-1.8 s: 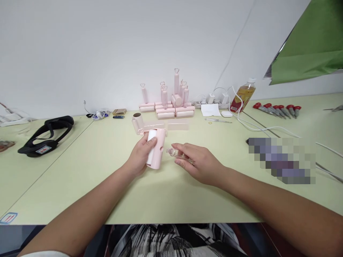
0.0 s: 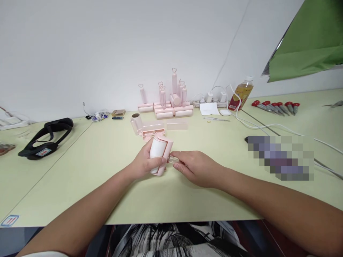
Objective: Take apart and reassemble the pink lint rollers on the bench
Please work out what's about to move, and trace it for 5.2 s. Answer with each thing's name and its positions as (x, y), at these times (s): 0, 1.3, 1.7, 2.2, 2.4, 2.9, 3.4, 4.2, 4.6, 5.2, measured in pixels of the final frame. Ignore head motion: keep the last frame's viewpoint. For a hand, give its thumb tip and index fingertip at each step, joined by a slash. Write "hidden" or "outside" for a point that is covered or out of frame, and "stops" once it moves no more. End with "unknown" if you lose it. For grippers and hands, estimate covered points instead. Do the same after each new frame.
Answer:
pink lint roller head with white roll: (160, 154) (167, 141) (162, 146) (161, 147) (160, 150) (161, 150) (159, 138) (142, 102) (143, 106) (144, 111)
clear pink roller handle: (175, 159) (179, 150) (178, 153) (174, 154) (173, 155) (172, 157) (186, 170) (139, 79) (143, 89) (142, 97)
translucent roller cover: (177, 126) (183, 122) (185, 106) (149, 141) (152, 144) (159, 147) (157, 136) (142, 108) hidden hidden
left hand: (167, 160)/(165, 148) (182, 131)/(183, 121) (183, 114)/(178, 102) (150, 139)/(149, 131) (153, 141)/(151, 132) (161, 148)/(162, 138) (176, 160)/(178, 159) (144, 89)/(138, 90) (147, 97)/(140, 95) (146, 97)/(139, 100)
right hand: (175, 165)/(169, 157) (180, 155)/(177, 154) (177, 159)/(174, 156) (175, 158)/(172, 155) (175, 158)/(172, 156) (173, 160)/(173, 161) (174, 161)/(171, 158) (167, 165)/(163, 163) stops

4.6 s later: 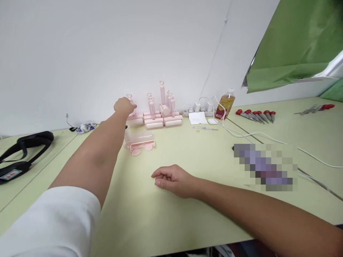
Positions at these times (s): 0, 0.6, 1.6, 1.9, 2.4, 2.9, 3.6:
clear pink roller handle: (130, 102) (129, 110) stops
white lint roll: (128, 133) (128, 133) (171, 123) (179, 148) (171, 156) (169, 157) (165, 168)
round pink end cap: (148, 148) (148, 148) (148, 148) (148, 148) (153, 173) (149, 176) (156, 161)
left hand: (137, 108)/(129, 106) (136, 108)/(128, 111) (160, 120)/(155, 118) (160, 154)/(154, 155) (160, 174)/(152, 167) (150, 179)/(148, 181) (156, 165)/(155, 161)
right hand: (157, 183)/(152, 180) (157, 183)/(152, 179) (168, 160)/(163, 147) (173, 148)/(172, 148) (166, 161)/(169, 157) (166, 165)/(167, 159) (163, 177)/(158, 165)

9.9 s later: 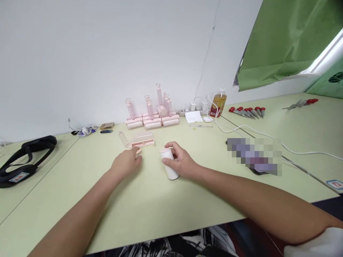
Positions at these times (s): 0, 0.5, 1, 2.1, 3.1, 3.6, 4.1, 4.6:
white lint roll: (170, 164) (170, 160) (168, 154) (165, 153) (164, 159) (165, 152) stops
round pink end cap: (166, 150) (173, 147) (178, 146) hidden hidden hidden hidden hidden
round pink end cap: (138, 151) (143, 162) (144, 157) (151, 155) (151, 157) (154, 147) stops
left hand: (140, 155)/(139, 151) (146, 165)/(139, 169) (144, 148)/(147, 151) (153, 158)/(155, 153) (151, 162)/(155, 152) (146, 154)/(134, 137) (143, 155)/(141, 145) (139, 153)/(138, 157)
right hand: (163, 160)/(165, 149) (168, 150)/(173, 147) (172, 142)/(173, 143) (169, 145)/(175, 147) (164, 157)/(164, 160) (167, 148)/(168, 156) stops

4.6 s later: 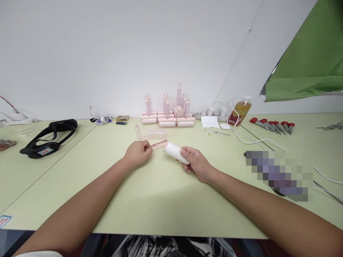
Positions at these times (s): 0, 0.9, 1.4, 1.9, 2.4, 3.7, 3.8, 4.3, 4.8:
white lint roll: (177, 153) (175, 155) (173, 163) (173, 169) (178, 159) (179, 177) (180, 177) (181, 178) (180, 173)
round pink end cap: (166, 147) (163, 153) (159, 166) (160, 175) (171, 172) hidden hidden hidden hidden
pink roller frame: (158, 145) (158, 147) (163, 148) (169, 155) (167, 150) (176, 190) (176, 190) (177, 190) (175, 183)
left hand: (150, 148)/(149, 152) (158, 156)/(159, 141) (161, 151)/(165, 150) (168, 158)/(172, 155) (170, 153)/(167, 143) (163, 171)/(171, 170) (163, 172)/(170, 172) (165, 173)/(171, 173) (172, 167)/(176, 155)
right hand: (180, 150)/(179, 156) (180, 156)/(181, 151) (177, 164)/(177, 157) (177, 170)/(175, 162) (176, 157)/(180, 148) (181, 185)/(169, 165) (181, 186)/(170, 166) (182, 186)/(170, 168) (182, 182)/(169, 152)

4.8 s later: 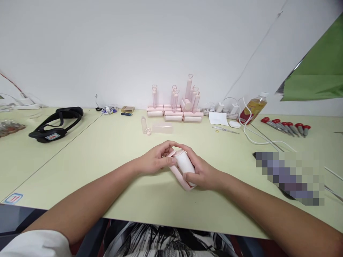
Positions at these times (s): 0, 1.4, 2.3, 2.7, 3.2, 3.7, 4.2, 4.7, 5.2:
white lint roll: (186, 167) (185, 170) (185, 171) (185, 170) (186, 158) (184, 160) (192, 155) (193, 158) (186, 152)
pink roller frame: (180, 177) (180, 181) (180, 181) (180, 180) (179, 162) (177, 163) (185, 158) (191, 165) (188, 163)
clear pink roller handle: (144, 125) (144, 125) (144, 125) (144, 125) (144, 125) (144, 122) (151, 125) (185, 146) (198, 157)
pink handle cap with loop: (149, 131) (149, 131) (149, 131) (149, 131) (149, 131) (151, 133) (154, 134) (182, 169) (185, 185)
left hand: (178, 161)/(183, 150) (185, 172)/(184, 159) (184, 169)/(184, 160) (182, 163)/(183, 157) (152, 134)/(150, 127) (153, 134)/(149, 123) (155, 135)/(155, 136) (181, 164)/(178, 169) (186, 178)/(182, 184)
right hand: (187, 176)/(175, 146) (180, 177)/(177, 144) (180, 177)/(176, 145) (181, 175)/(175, 145) (182, 154)/(182, 140) (179, 157)/(179, 141) (186, 152)/(187, 139) (188, 153)/(184, 143) (189, 163)/(190, 160)

